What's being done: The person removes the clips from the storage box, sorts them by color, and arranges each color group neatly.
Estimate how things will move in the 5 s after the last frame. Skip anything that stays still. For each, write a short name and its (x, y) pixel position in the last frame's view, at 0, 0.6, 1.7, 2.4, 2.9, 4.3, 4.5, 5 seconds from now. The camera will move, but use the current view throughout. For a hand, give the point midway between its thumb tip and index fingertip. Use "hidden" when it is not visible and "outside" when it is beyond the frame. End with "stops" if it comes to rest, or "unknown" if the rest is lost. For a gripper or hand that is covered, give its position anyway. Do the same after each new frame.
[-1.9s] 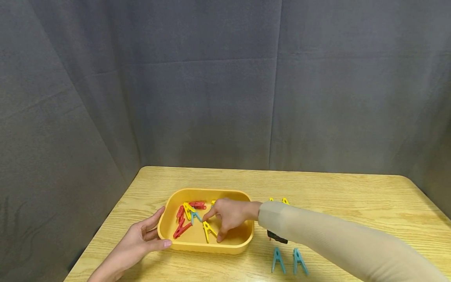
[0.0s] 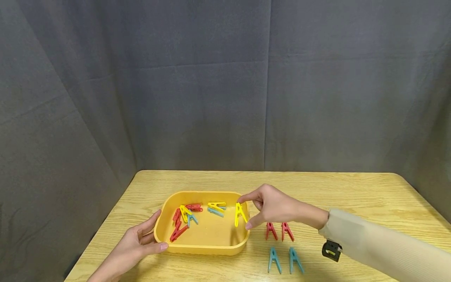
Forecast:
yellow clip: (240, 214) (266, 222) (310, 247) (313, 258) (311, 241) (296, 205) stops
right hand: (241, 211) (266, 218) (309, 240) (310, 249) (309, 233) (293, 203) stops

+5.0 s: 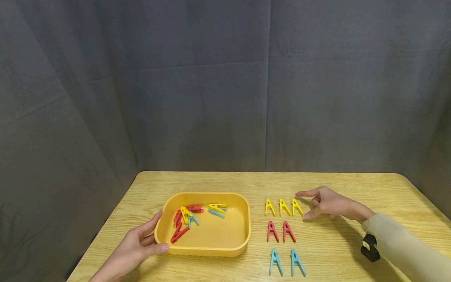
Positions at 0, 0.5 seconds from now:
right hand: (296, 201) (267, 200)

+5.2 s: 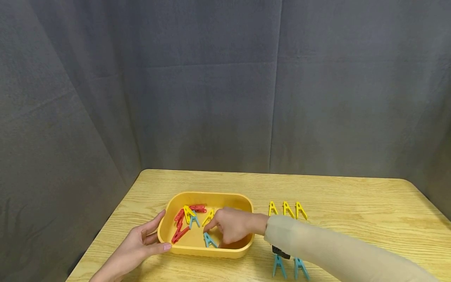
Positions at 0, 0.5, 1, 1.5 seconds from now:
blue clip: (209, 240) (208, 236) (207, 235) (208, 230)

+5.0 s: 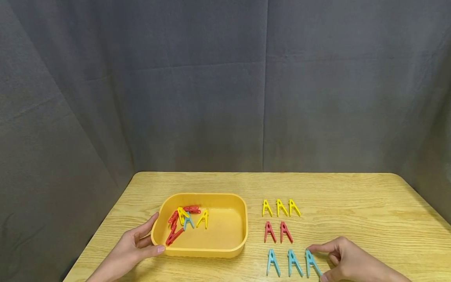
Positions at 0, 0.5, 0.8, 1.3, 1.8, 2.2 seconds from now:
right hand: (309, 255) (308, 255) (308, 255) (307, 249) (270, 227) (235, 211)

